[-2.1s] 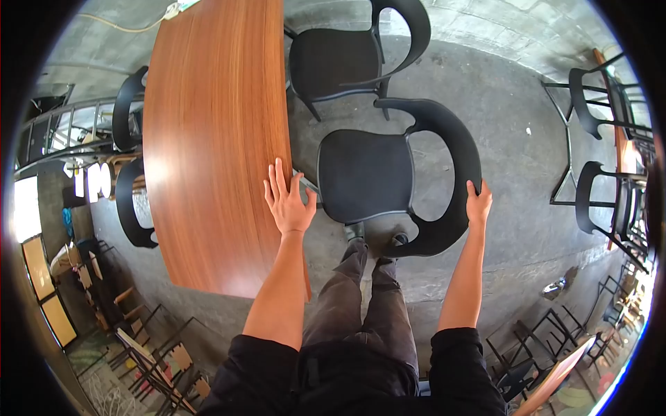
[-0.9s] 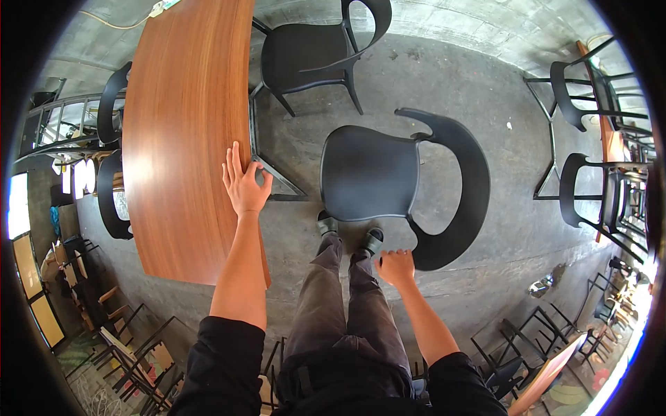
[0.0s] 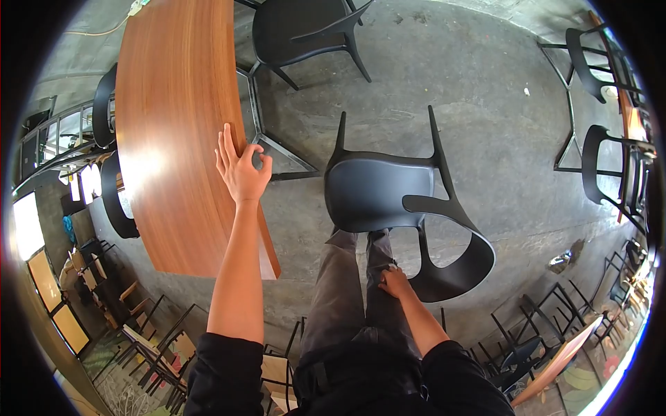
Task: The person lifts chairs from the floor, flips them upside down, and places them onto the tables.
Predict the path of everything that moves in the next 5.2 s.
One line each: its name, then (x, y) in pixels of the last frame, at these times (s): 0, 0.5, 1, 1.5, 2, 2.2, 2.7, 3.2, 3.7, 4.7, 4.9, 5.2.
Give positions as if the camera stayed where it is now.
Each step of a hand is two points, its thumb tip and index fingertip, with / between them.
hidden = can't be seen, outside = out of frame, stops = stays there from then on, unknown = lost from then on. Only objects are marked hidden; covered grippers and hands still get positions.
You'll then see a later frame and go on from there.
black plastic chair: (390, 194) (386, 198) (399, 199) (433, 213) (444, 222) (435, 216) (437, 239) (298, 253) (239, 244) (213, 217) (215, 217) (218, 209)
left hand: (259, 155)/(259, 154) (259, 154)/(258, 155) (291, 167)/(287, 153) (403, 174)/(388, 167) (462, 249)/(453, 233) (449, 260)/(437, 246) unknown
right hand: (379, 284)/(383, 277) (399, 220)/(408, 199) (396, 309)/(416, 284) (427, 391)/(440, 373) (566, 283)/(565, 277) (545, 230)/(535, 233) unknown

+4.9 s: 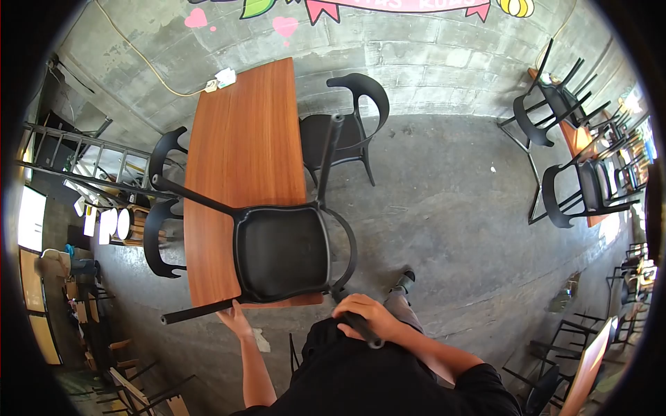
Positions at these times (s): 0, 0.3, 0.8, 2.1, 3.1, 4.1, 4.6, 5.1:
black plastic chair: (338, 138) (338, 138) (338, 138) (336, 132) (403, 126) (413, 155) (410, 184) (416, 180)
left hand: (228, 300)/(227, 305) (323, 327)/(323, 327) (396, 287)/(395, 281) (372, 221)/(371, 219) (434, 149)/(430, 135) (436, 206)/(436, 199) (441, 223)/(439, 225) (433, 219)/(430, 220)
right hand: (344, 322)/(343, 310) (430, 284)/(429, 256) (468, 258)/(462, 246) (383, 105)/(388, 109) (457, 101)/(458, 99) (477, 143)/(483, 137) (431, 153)/(435, 158) (441, 154)/(443, 157)

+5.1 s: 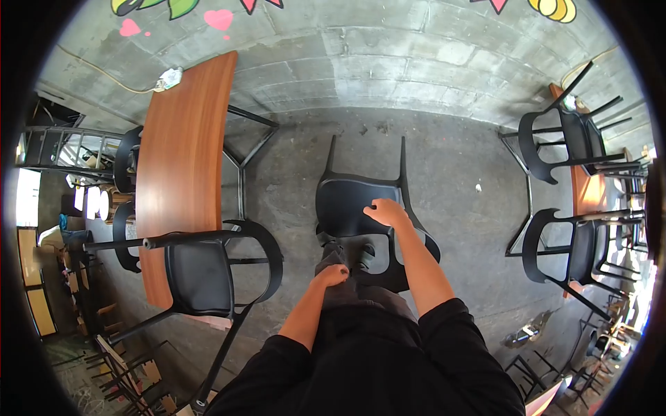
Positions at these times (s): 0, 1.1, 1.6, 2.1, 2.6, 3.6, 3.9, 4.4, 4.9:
black plastic chair: (359, 208) (402, 199) (403, 210) (380, 196) (344, 195) (241, 137) (221, 136) (202, 123) (196, 114)
left hand: (347, 275)/(348, 272) (374, 169)/(355, 137) (378, 197)/(354, 156) (321, 210)/(290, 176) (230, 201)/(234, 217) (152, 225)/(155, 216) (159, 229)/(159, 221) (156, 222)/(155, 212) (146, 224)/(148, 210)
right hand: (366, 210)/(374, 207) (398, 289)/(400, 292) (480, 207)/(479, 209) (476, 169)/(471, 180) (472, 196)/(472, 226) (235, 116)/(244, 129) (216, 110)/(224, 124) (199, 111)/(206, 122) (180, 112)/(185, 117)

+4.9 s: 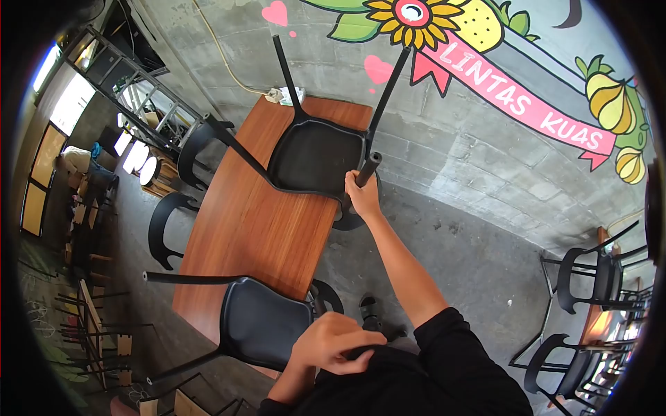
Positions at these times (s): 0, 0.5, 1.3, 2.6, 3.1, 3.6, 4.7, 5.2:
left hand: (368, 352)/(375, 338) (309, 316)/(284, 301) (295, 319)/(283, 295) outside outside (157, 396)/(161, 394) (124, 249)/(127, 246) (148, 224)/(151, 225)
right hand: (344, 176)/(347, 186) (407, 280)/(401, 272) unknown

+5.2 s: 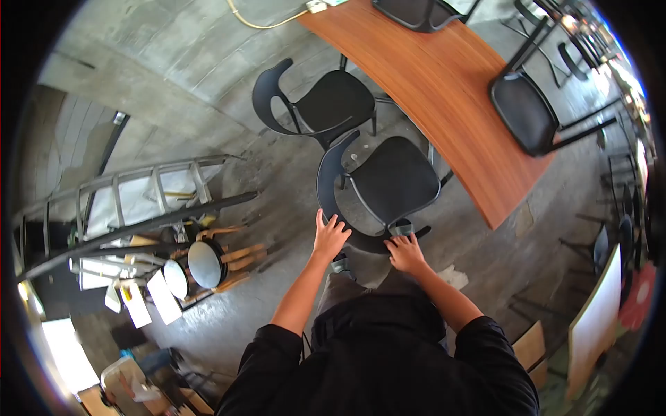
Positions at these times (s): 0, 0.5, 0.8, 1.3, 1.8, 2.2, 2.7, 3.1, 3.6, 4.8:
black plastic chair: (389, 183) (371, 206) (370, 209) (379, 218) (394, 235) (410, 249) (403, 251) (380, 254) (361, 250) (415, 266)
left hand: (343, 233)/(348, 229) (324, 260)/(325, 260) (319, 251)/(322, 235) (319, 240)/(311, 215) (344, 274)/(336, 251) (370, 301)/(365, 278) (359, 303)/(364, 293) (306, 269)/(322, 268) (293, 283)/(299, 294) (410, 363)/(417, 338)
right hand: (392, 255)/(386, 240) (373, 275)/(367, 265) (374, 281)/(378, 264) (389, 300)/(394, 279) (393, 290)/(393, 278) (396, 242)/(395, 241) (399, 266)/(404, 255) (399, 304)/(396, 299) (435, 309)/(432, 307) (383, 403)/(388, 391)

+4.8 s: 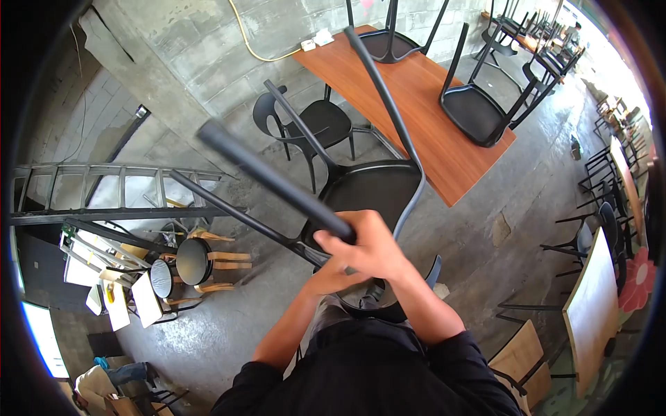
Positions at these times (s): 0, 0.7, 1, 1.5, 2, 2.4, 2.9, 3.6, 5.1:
black plastic chair: (366, 200) (400, 191) (410, 184) (410, 164) (424, 144) (430, 137) (429, 145) stops
left hand: (367, 276)/(371, 251) (262, 183)/(294, 195) (326, 154)/(317, 176) (333, 118)/(321, 135) (357, 95)/(346, 106) (369, 84)/(358, 96) (364, 113)/(362, 104) (303, 143)/(308, 143) (223, 148)/(226, 148)
right hand: (322, 235)/(331, 239) (477, 247)/(477, 263) (488, 229)/(480, 253) (457, 210)/(449, 233) (444, 181)/(438, 198) (455, 165)/(449, 184) (431, 201)/(442, 195) (352, 170)/(354, 168) (266, 141)/(264, 130)

